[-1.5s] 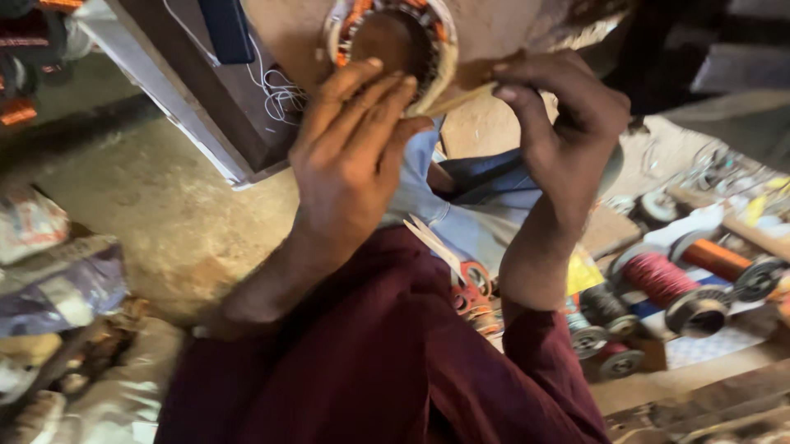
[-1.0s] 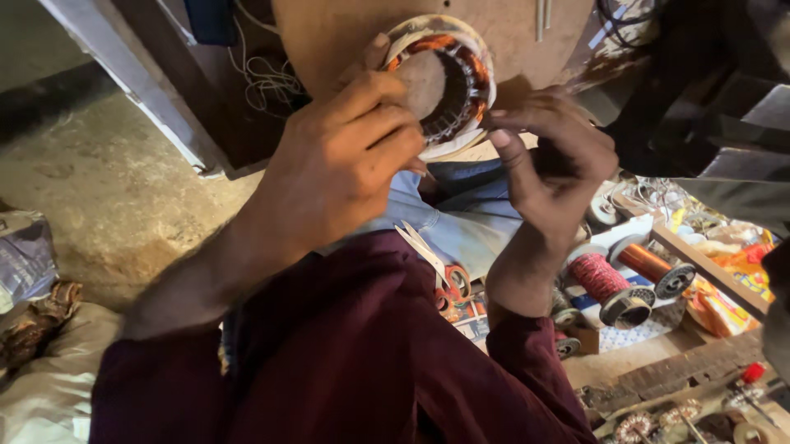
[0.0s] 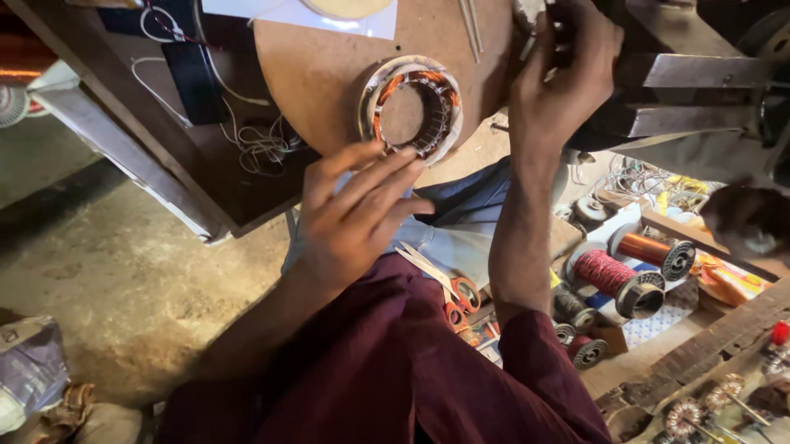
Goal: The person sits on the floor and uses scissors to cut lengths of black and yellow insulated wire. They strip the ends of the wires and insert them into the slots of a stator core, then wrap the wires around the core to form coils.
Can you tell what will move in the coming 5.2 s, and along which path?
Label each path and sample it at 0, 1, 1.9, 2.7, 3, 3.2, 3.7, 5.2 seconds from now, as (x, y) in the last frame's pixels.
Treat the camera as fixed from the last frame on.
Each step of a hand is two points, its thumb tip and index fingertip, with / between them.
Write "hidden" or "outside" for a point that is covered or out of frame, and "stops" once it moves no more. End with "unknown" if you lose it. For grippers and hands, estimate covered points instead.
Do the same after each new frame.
red-handled scissors: (444, 282) (444, 282) (444, 282) (444, 282) (444, 282) (443, 284) (439, 289) (512, 247)
black insulated wire piece: hidden (470, 263) (507, 294) (499, 270) (498, 265) (497, 261) (495, 252) (504, 297)
left hand: (425, 195)/(414, 162) (456, 277)/(474, 276) (496, 299)/(505, 289) (503, 277)/(501, 260) (506, 281)/(504, 271) (501, 279)/(515, 276) (482, 260)/(482, 251) (492, 304)/(490, 291)
right hand: (541, 19)/outside (496, 56)/(512, 61) (556, 294)/(590, 271) (461, 271)/(467, 259) (457, 267)/(463, 254) (438, 272)/(449, 253) (460, 323)/(463, 299) (488, 256)/(489, 269)

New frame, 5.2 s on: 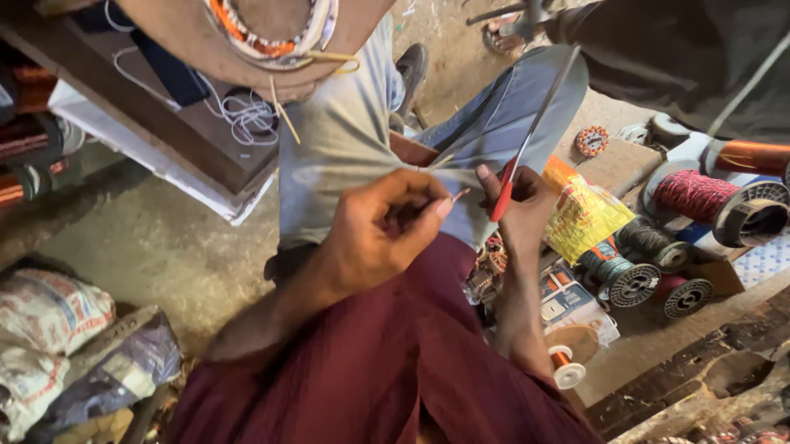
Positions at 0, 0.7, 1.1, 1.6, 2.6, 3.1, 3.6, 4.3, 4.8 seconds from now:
red-handled scissors: (517, 158) (426, 245) stops
black insulated wire piece: (458, 196) (461, 200) (481, 205) (435, 191) (354, 167) (339, 126) (262, 82) outside outside
cream insulation sleeve: hidden (376, 196) (373, 197) (363, 174) (344, 129) (329, 86) (166, 45) (170, 28) (171, 14)
left hand: (442, 206)/(442, 193) (450, 203)/(464, 188) (477, 216)/(472, 200) (392, 212)/(391, 201) (357, 209)/(362, 198) (317, 204)/(321, 190) (298, 112)/(308, 86) (284, 113)/(296, 80) (294, 107)/(300, 77)
right hand: (481, 171)/(489, 189) (476, 216)/(476, 194) (504, 221)/(493, 202) (435, 178)/(435, 184) (372, 163)/(367, 159) (340, 139)/(342, 124) (354, 155)/(355, 139) (320, 125)/(323, 112) (337, 114)/(335, 90)

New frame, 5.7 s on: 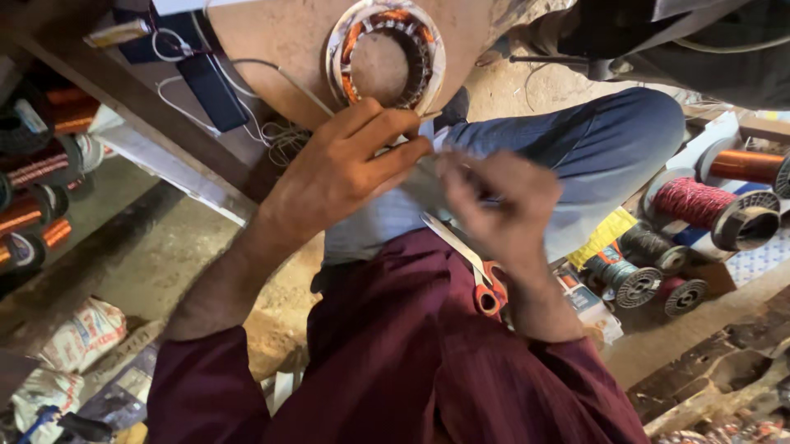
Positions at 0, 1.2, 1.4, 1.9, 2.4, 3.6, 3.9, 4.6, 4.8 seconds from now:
right hand: (442, 164)/(442, 148) (428, 184)/(429, 166) (440, 173)/(441, 153) (442, 172)/(442, 157) (447, 170)/(447, 154) (448, 171)/(449, 154) (446, 173)/(447, 156) (451, 176)/(448, 161) (455, 167)/(456, 158)

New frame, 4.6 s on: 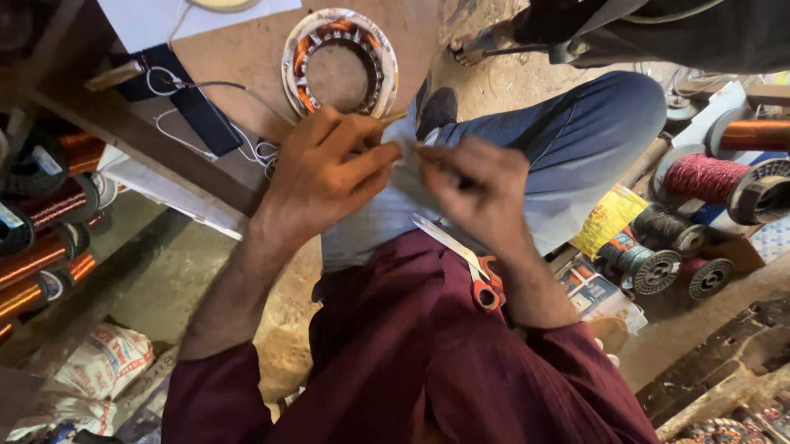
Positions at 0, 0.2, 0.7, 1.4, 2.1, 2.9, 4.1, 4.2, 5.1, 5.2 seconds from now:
black insulated wire piece: (222, 83) (219, 81) (216, 80) (372, 165) (376, 165) (356, 160) hidden hidden hidden hidden
cream insulation sleeve: (270, 106) (270, 107) (271, 109) hidden hidden (244, 198) (324, 156) (325, 156) (332, 149) (334, 149)
left hand: (387, 166)/(396, 150) (384, 165)/(394, 150) (387, 161)/(397, 147) (359, 178)/(345, 161) (361, 173)/(349, 156) (344, 161)/(325, 172) (305, 159)/(293, 152) (303, 158)/(296, 152) (327, 161)/(307, 145) (330, 162)/(309, 145)
right hand: (422, 172)/(417, 158) (424, 163)/(425, 154) (430, 154)/(444, 127) (391, 162)/(393, 141) (393, 171)/(417, 157) (375, 152)/(387, 155) (364, 148)/(351, 139) (365, 150)/(350, 137) (378, 126)/(406, 68) (377, 126)/(405, 70)

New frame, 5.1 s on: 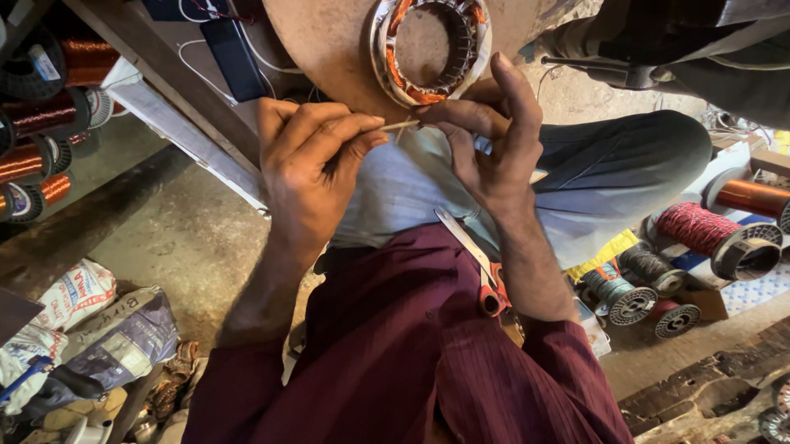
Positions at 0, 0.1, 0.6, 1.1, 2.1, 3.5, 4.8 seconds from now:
black insulated wire piece: hidden hidden (430, 180) (502, 124) hidden (512, 117) (512, 117)
cream insulation sleeve: (397, 126) (400, 125) (438, 136) (474, 116) hidden (483, 104) (454, 127)
sleeved yellow lead wire: (459, 105) (459, 105) (459, 105) (459, 105) hidden (493, 102) (457, 120)
left hand: (390, 137)/(374, 116) (391, 138)/(376, 116) (415, 186)/(425, 157) (448, 110)/(457, 74) (429, 122)/(431, 104) (437, 110)/(425, 113) outside
right hand: (445, 111)/(510, 58) (444, 111)/(508, 60) (457, 186)/(470, 143) (471, 126)/(496, 86) (477, 126)/(464, 101) outside (554, 52)/(562, 38)

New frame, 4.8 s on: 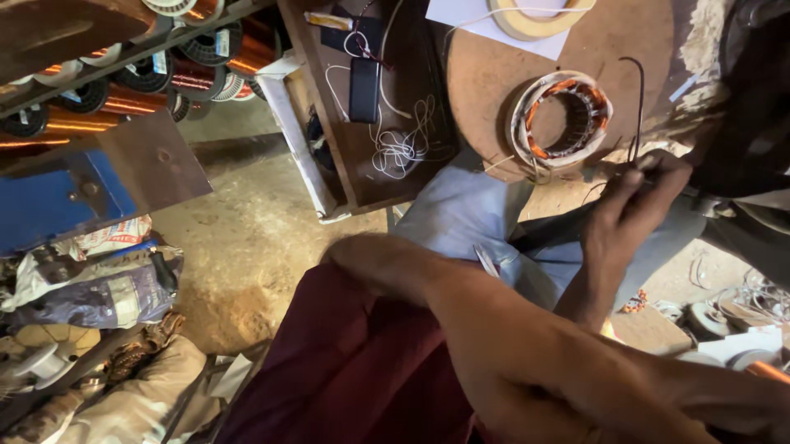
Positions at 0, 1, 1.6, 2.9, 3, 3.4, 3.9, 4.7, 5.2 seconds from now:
red-handled scissors: (489, 264) (489, 264) (489, 264) (489, 264) (489, 264) (489, 264) (489, 264) (489, 264) (616, 347)
black insulated wire piece: (641, 105) (526, 241) (541, 245) (574, 279) (575, 279) (568, 278) (546, 274) (576, 284) (581, 273)
cream insulation sleeve: (632, 150) (627, 255) (615, 256) (625, 281) (627, 283) (626, 293) (581, 281) (562, 283) hidden
left hand: outside (500, 251)/(520, 231) (513, 245)/(528, 240) (549, 279)/(567, 268) (551, 279)/(567, 269) (550, 274)/(561, 265) (557, 290)/(557, 248) (557, 290)/(571, 279) (569, 279)/(580, 265)
right hand: (637, 169)/(645, 163) (615, 259)/(625, 250) (613, 262)/(659, 247) (622, 282)/(656, 286) (620, 281)/(663, 284) (614, 289)/(674, 289) (557, 277)/(622, 270) (530, 324)/(544, 305) (536, 355)/(545, 336)

